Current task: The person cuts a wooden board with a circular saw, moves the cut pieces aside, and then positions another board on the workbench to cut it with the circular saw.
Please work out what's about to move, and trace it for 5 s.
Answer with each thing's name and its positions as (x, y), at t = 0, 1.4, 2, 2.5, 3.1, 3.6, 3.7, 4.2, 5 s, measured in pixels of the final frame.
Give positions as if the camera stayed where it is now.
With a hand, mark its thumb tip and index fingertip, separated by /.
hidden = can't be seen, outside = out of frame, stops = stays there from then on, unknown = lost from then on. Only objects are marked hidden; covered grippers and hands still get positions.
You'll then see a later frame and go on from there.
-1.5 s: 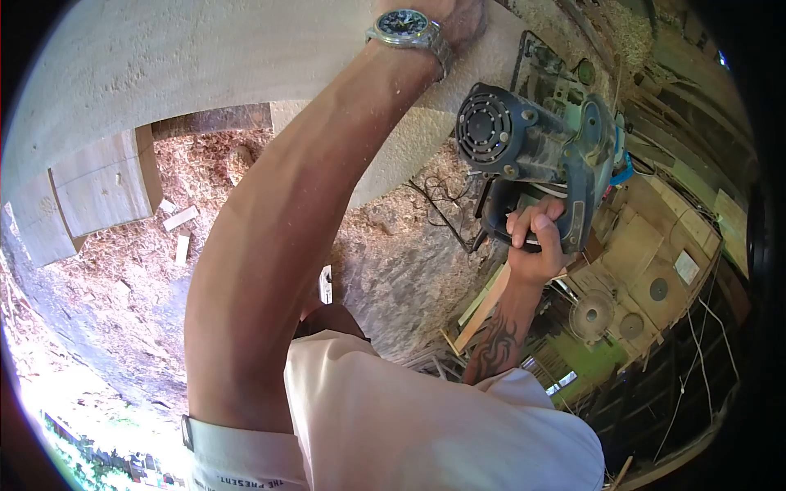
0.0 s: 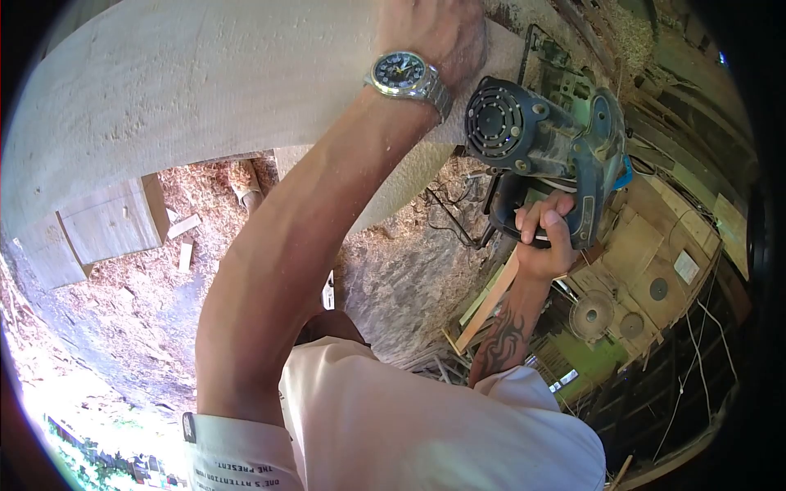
circular saw: (553, 145) (559, 125) (566, 87) (580, 178) (578, 310) (648, 167) (647, 146) (621, 113) hidden
long pale wooden board: (233, 83) (238, 99) (224, 94) (175, 84) (231, 89) stops
small wooden offcut: hidden hidden hidden hidden hidden (569, 81) (580, 23) (306, 85) (36, 330)
left hand: (480, 13)/(462, 7) (471, 9)/(457, 1) (458, 23)/(457, 10) (466, 14)/(445, 1) (508, 16)/(493, 14) (560, 44)/(541, 34) outside (260, 190)/(256, 160) (94, 344)/(104, 327)
right hand: (551, 215)/(562, 204) (563, 193)/(574, 182) (573, 145)/(586, 132) (545, 243)/(545, 231) (576, 332)/(576, 319) (636, 182)/(642, 165) (635, 161)/(639, 142) (601, 109)/(601, 101) (556, 120)/(558, 118)

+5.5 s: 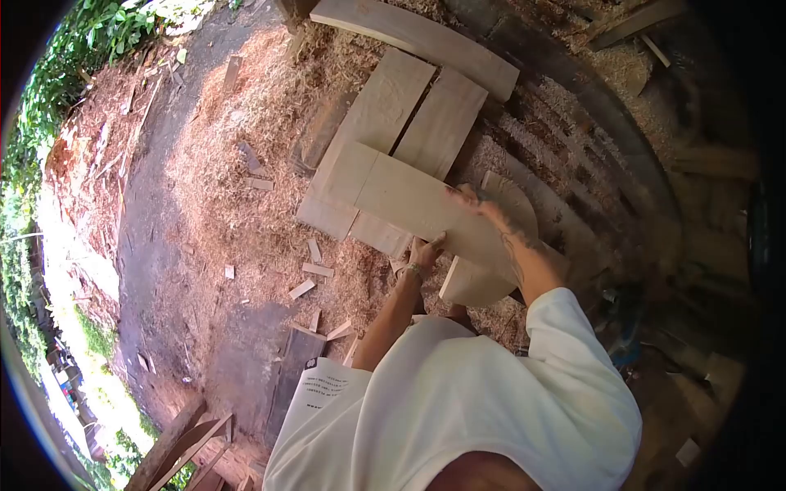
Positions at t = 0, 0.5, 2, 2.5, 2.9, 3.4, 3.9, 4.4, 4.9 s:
circular saw: hidden hidden (619, 309) (624, 310) (598, 361) (543, 333) (529, 323) stops
long pale wooden board: (424, 209) (553, 156) (481, 229) (475, 230) (469, 221) (465, 207) (446, 203) stops
left hand: (443, 239)/(439, 234) (566, 149)/(542, 123) (557, 290)/(563, 264) (567, 274)/(576, 255) (563, 271)/(570, 246) (557, 276)/(566, 248) (545, 273)/(556, 248) stops
right hand: (447, 194)/(450, 186) (669, 143)/(658, 136) (593, 309)/(596, 306) (611, 318)/(616, 312) (585, 376)/(591, 372) (523, 356)/(534, 352) (518, 348)/(529, 343) (523, 342)/(529, 342) (525, 341)/(530, 342)

